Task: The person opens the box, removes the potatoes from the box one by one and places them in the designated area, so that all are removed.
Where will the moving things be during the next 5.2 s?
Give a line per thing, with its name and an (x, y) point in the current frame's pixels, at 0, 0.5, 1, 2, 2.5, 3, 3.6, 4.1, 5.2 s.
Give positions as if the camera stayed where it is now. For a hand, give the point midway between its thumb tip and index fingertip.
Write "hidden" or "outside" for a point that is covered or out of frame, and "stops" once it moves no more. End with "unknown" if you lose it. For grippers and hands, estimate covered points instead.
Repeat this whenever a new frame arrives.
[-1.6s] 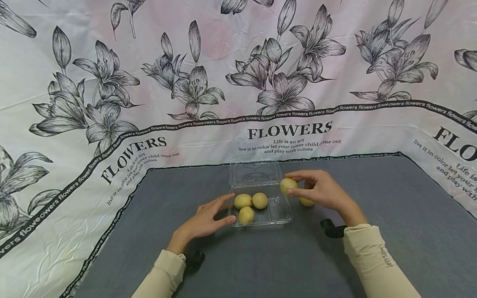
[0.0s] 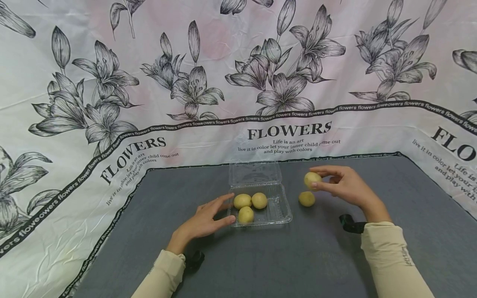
small yellow potato: (312, 180) (318, 182) (321, 184) (323, 193) (323, 198) stops
right hand: (313, 178) (319, 179) (322, 181) (322, 189) (322, 194) (321, 194) (320, 194) (322, 192) (319, 182)

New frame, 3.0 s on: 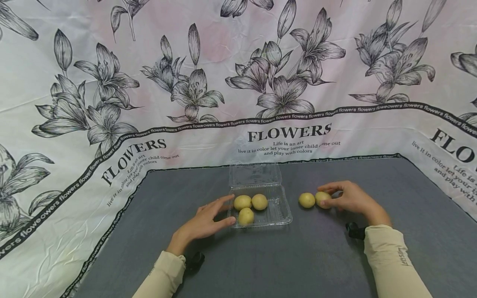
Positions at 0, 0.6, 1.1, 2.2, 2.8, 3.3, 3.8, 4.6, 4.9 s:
right hand: (321, 196) (320, 196) (322, 193) (319, 183) (309, 185) (307, 183) (291, 188) (271, 200) (266, 201)

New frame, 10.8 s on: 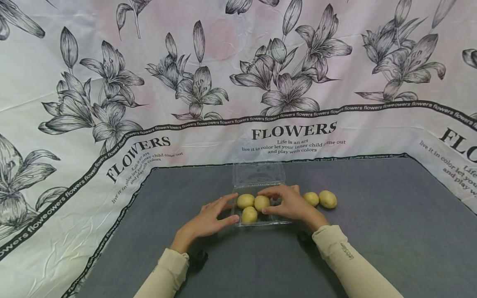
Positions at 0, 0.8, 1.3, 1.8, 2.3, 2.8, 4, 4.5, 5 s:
small yellow potato: (262, 204) (267, 202) (269, 200) (271, 199) (275, 198) (278, 197) (293, 193) (300, 193) (307, 192)
right hand: (263, 202) (268, 200) (270, 200) (274, 199) (277, 197) (280, 196) (294, 193) (302, 192) (308, 192)

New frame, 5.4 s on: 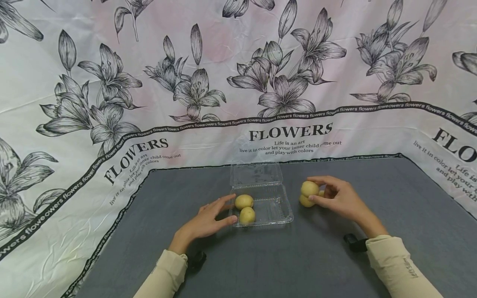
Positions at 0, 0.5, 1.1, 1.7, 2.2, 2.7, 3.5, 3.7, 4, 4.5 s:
small yellow potato: (310, 190) (319, 186) (329, 185) (336, 185) (343, 189) (346, 195) (347, 199) stops
right hand: (311, 188) (321, 185) (329, 184) (337, 184) (344, 186) (346, 191) stops

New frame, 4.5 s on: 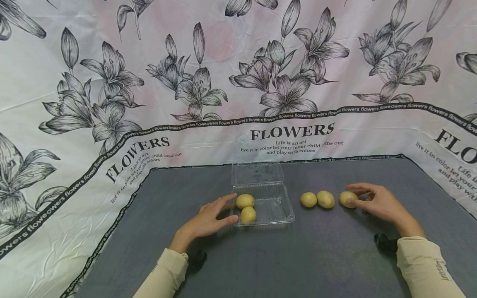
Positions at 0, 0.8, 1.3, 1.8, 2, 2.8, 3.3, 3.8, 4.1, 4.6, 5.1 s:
right hand: (348, 193) (347, 186) (331, 187) (315, 191) (310, 193) (287, 201) (277, 206) (266, 209) (261, 210) (256, 211) (254, 211)

